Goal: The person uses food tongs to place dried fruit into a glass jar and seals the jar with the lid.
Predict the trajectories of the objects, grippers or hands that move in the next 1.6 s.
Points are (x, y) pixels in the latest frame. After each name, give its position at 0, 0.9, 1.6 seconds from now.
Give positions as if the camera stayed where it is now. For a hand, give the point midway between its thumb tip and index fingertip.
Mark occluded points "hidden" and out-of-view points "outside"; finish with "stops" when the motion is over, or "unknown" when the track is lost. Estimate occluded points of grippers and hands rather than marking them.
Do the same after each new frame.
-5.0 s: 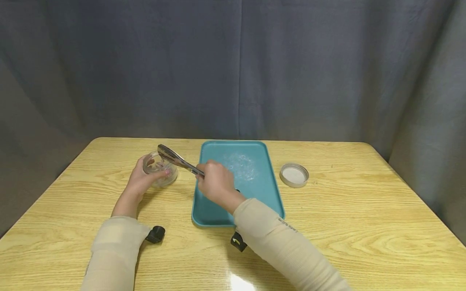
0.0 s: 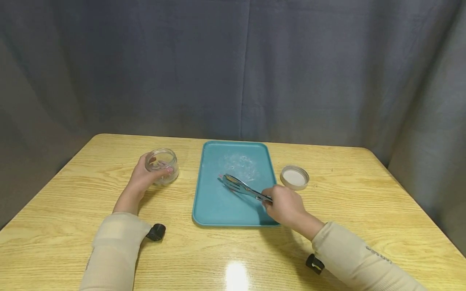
metal food tongs: (252, 192) (264, 164) (237, 136)
small piece of dried fruit: (221, 177) (231, 144) (200, 108)
right hand: (264, 200) (272, 174) (248, 145)

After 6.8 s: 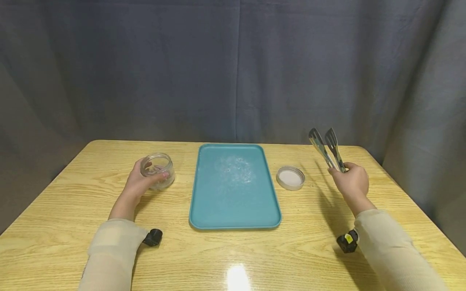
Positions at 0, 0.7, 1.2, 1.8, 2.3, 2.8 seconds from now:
metal food tongs: hidden (338, 169) (338, 174) (338, 177) stops

